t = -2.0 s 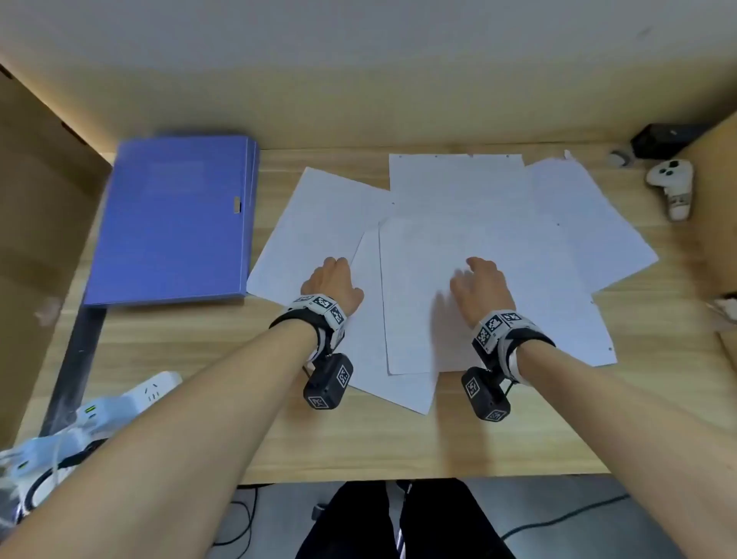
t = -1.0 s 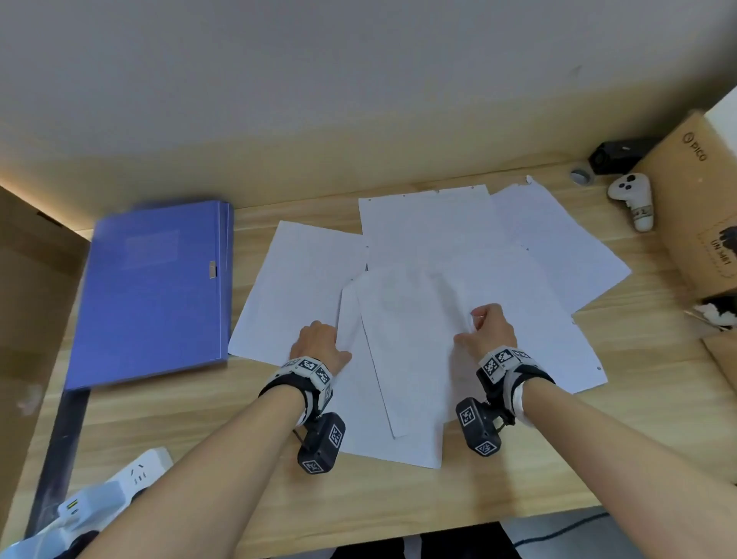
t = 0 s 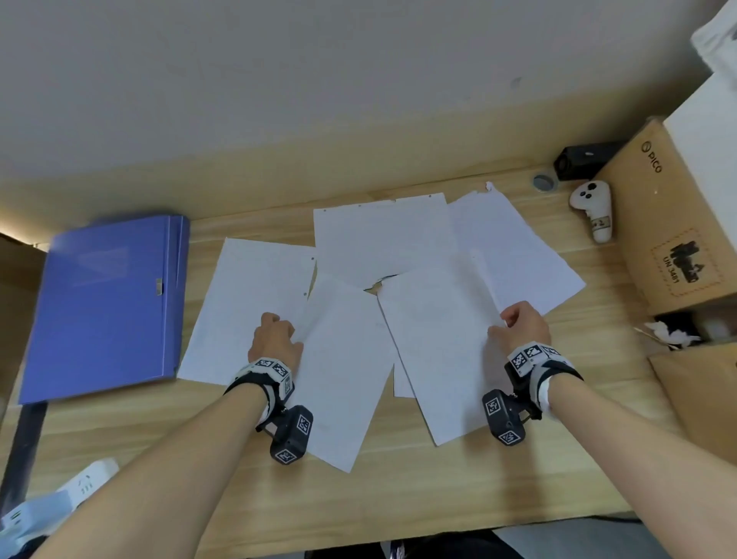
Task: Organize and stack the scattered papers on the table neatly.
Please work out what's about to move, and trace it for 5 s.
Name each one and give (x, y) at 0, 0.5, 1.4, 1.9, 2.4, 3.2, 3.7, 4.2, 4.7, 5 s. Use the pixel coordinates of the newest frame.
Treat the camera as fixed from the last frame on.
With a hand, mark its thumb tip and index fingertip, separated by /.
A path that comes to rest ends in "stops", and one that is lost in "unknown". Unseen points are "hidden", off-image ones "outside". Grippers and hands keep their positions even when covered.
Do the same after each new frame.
white sheet with printed paragraphs: (449, 348) (432, 256) (400, 384) (436, 432) stops
white sheet with printed table: (337, 369) (300, 333) (352, 315) (378, 353) (379, 363) (379, 363) (379, 363) hidden hidden hidden
white sheet with printed map: (245, 311) (245, 311) (245, 311) (245, 311) (245, 311) (245, 311) (245, 311) (245, 311) (245, 311) (253, 327)
torn white sheet with diagrams: (383, 239) (383, 239) (383, 239) (383, 239) (383, 239) (410, 199) (369, 308) (377, 362) (344, 418) (344, 418)
torn white sheet with text: (516, 251) (516, 251) (516, 251) (516, 251) (516, 251) (496, 270) (499, 253) (398, 272) (378, 339) (386, 344)
left hand: (296, 346)/(290, 343) (256, 311)/(255, 305) (336, 350)/(342, 349) (394, 384)/(381, 379) (369, 270)/(369, 234) (357, 217)/(359, 222) (335, 304)/(342, 290) (325, 328)/(327, 303) (242, 346)/(233, 324) (246, 360)/(198, 331)
right hand: (499, 331)/(503, 319) (460, 252)/(460, 248) (412, 371)/(412, 374) (489, 326)/(485, 328) (525, 249)/(534, 242) (548, 277)/(547, 278) (544, 274)/(538, 267) (435, 320)/(431, 312) (378, 382)/(391, 383) (454, 328)/(459, 328)

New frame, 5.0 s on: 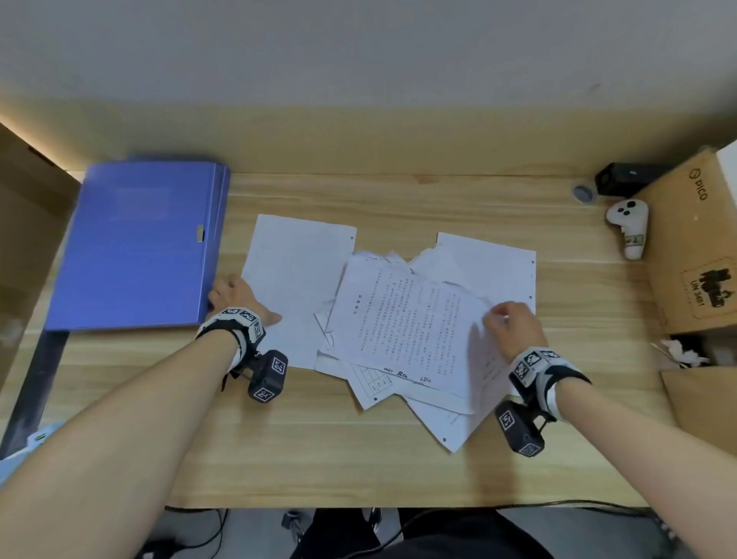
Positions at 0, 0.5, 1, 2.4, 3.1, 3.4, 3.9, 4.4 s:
white sheet with bold heading: (493, 290) (508, 285) (537, 277) (386, 309) (391, 310) (391, 305) (451, 293) (406, 306)
white sheet with printed map: (294, 288) (293, 231) (415, 310) hidden hidden hidden (354, 305) hidden
left hand: (278, 320)/(232, 285) (268, 248)/(263, 248) (378, 341)/(397, 330) (308, 320)/(302, 314) (314, 302)/(330, 297) (310, 293)/(316, 292) (306, 271)/(307, 271) (335, 273)/(346, 269)
right hand: (490, 318)/(493, 318) (516, 333)/(523, 332) (554, 302)/(550, 306) (413, 284)/(416, 257) (399, 289)/(402, 285) (408, 280)/(412, 277) (483, 269)/(485, 269) (420, 280)/(425, 278)

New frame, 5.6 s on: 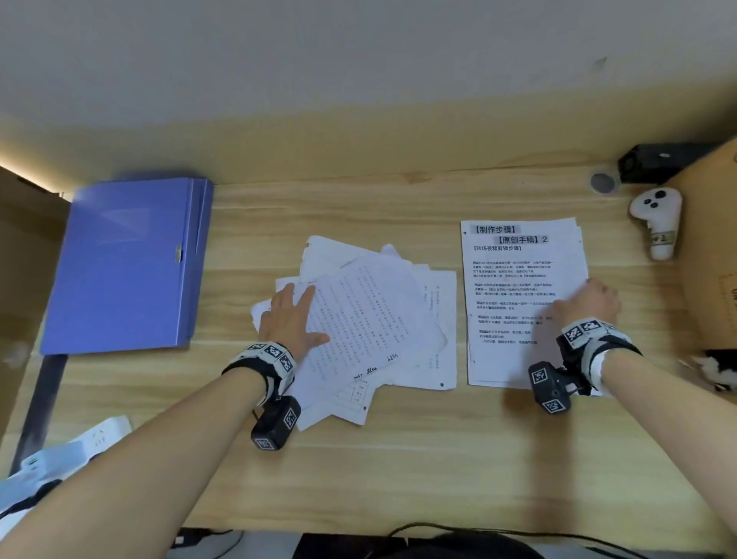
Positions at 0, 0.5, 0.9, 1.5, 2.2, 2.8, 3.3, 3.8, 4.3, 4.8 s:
white sheet with bold heading: (525, 300) (506, 300) (448, 285) stops
white sheet with printed table: (428, 334) (428, 334) hidden hidden hidden (265, 376) (311, 359) (266, 341) (232, 295) hidden
torn white sheet with diagrams: hidden hidden hidden (343, 358) (315, 301) hidden hidden hidden hidden hidden
torn white sheet with text: (363, 325) (376, 332) (366, 344) (429, 296) (363, 378) (427, 298) (464, 322) (430, 356) (399, 314) (345, 314)
left hand: (326, 336)/(307, 286) (331, 312)/(331, 276) (339, 297)/(342, 291) (309, 315)/(296, 298) (288, 338)/(286, 338) (329, 311)/(334, 289) (343, 307)/(342, 294) (341, 300)/(339, 300) (273, 293)/(279, 287) (309, 322)/(310, 318)
right hand: (566, 310)/(588, 297) (531, 297)/(571, 263) (373, 309)/(372, 287) (465, 271)/(469, 271) (366, 324)/(362, 320) (447, 266)/(442, 234) (496, 296)/(498, 296) (446, 310)/(446, 305) (438, 292)/(439, 294) (382, 313)/(385, 315)

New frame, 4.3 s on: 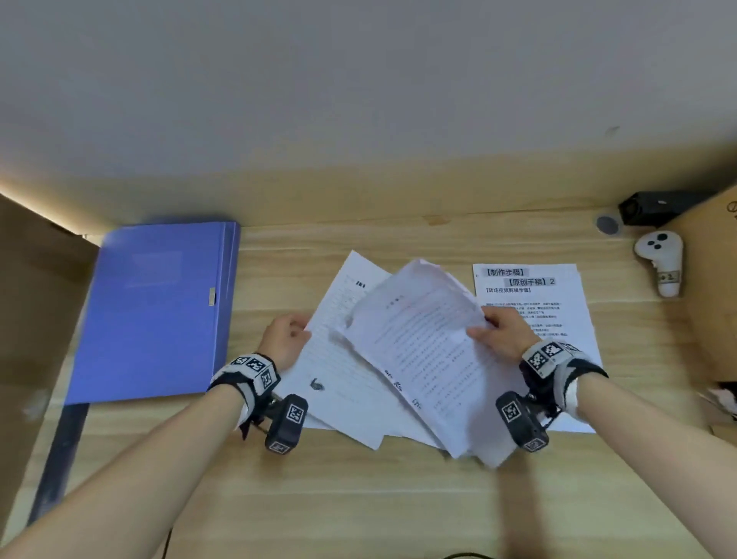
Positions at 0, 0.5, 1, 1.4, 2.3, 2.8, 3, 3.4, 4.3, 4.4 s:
white sheet with bold heading: (539, 328) (539, 328) (539, 328) (539, 328) (539, 328) (539, 328) (539, 328) (568, 335) (548, 316) (517, 335)
white sheet with printed paragraphs: hidden hidden (419, 399) (421, 321) (502, 260) (422, 325) (415, 331) (423, 318) hidden hidden
torn white sheet with text: (428, 352) (373, 352) (332, 359) (322, 340) (359, 315) hidden hidden hidden hidden hidden
left hand: (306, 333)/(311, 327) (345, 362)/(343, 358) (301, 386)/(306, 370) (285, 367)/(292, 351) (320, 338)/(333, 320) (374, 319)/(375, 320) (380, 338)/(381, 329) (383, 314)/(394, 309) (387, 339)/(395, 336) (397, 336)/(400, 344)
right hand: (471, 331)/(474, 334) (414, 352)/(417, 354) (408, 364)/(409, 326) (452, 317)/(459, 315) (543, 293)/(543, 290) (450, 352)/(456, 343) (442, 348)/(455, 350) (557, 337)/(607, 331) (509, 321)/(508, 309) (490, 332)/(487, 319)

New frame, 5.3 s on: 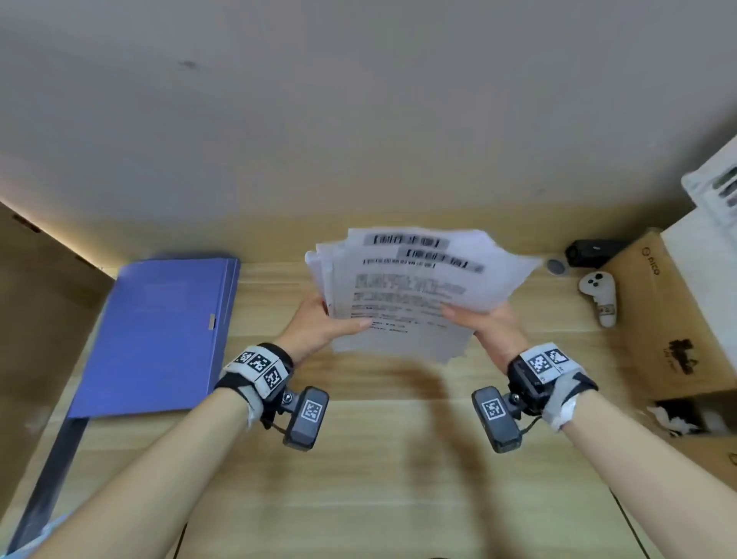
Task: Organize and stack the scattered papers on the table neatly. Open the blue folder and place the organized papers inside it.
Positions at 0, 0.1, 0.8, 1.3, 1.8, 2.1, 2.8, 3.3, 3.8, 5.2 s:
white sheet with bold heading: (409, 294) (400, 335) (404, 360) (404, 368) (439, 387) stops
blue box folder: (155, 334) (155, 334) (155, 334) (155, 334) (155, 334) (155, 334) (155, 334) (155, 334) (162, 333) (306, 364)
left hand: (369, 323)/(367, 297) (369, 339)/(365, 311) (376, 347)/(376, 325) (379, 369)/(381, 347) (400, 379)/(398, 370) (389, 376)/(377, 358) (359, 352)/(346, 335) (199, 335)/(197, 318) (121, 353)/(98, 335) (267, 385)/(256, 362)
right hand: (445, 316)/(448, 284) (440, 336)/(441, 310) (433, 342)/(438, 325) (425, 372)/(431, 350) (451, 367)/(457, 363) (474, 362)/(471, 346) (466, 346)/(478, 326) (296, 334)/(293, 326) (223, 346)/(232, 332) (361, 398)/(354, 381)

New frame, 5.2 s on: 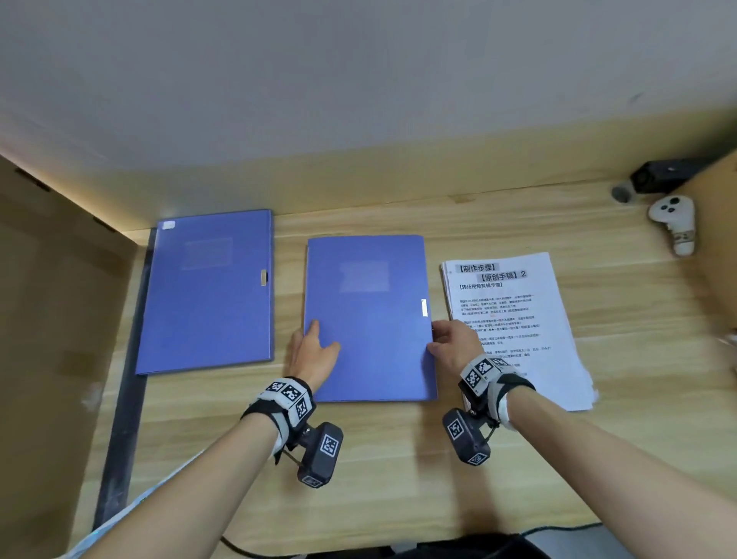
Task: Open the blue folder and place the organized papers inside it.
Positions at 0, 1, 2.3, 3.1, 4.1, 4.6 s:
white sheet with bold heading: (512, 328) (512, 328) (512, 328) (512, 328) (522, 328) (465, 270)
blue box folder: (368, 317) (365, 316) (315, 314) (313, 313) (303, 314) (303, 314)
left hand: (333, 342)/(314, 320) (430, 324)/(408, 337) (256, 366)/(258, 314) (412, 310)/(414, 288) (473, 321)/(476, 320) (415, 266)/(417, 276)
right hand: (433, 348)/(423, 331) (474, 327)/(463, 320) (403, 342)/(403, 288) (520, 306)/(531, 291) (558, 316)/(560, 310) (514, 254)/(516, 242)

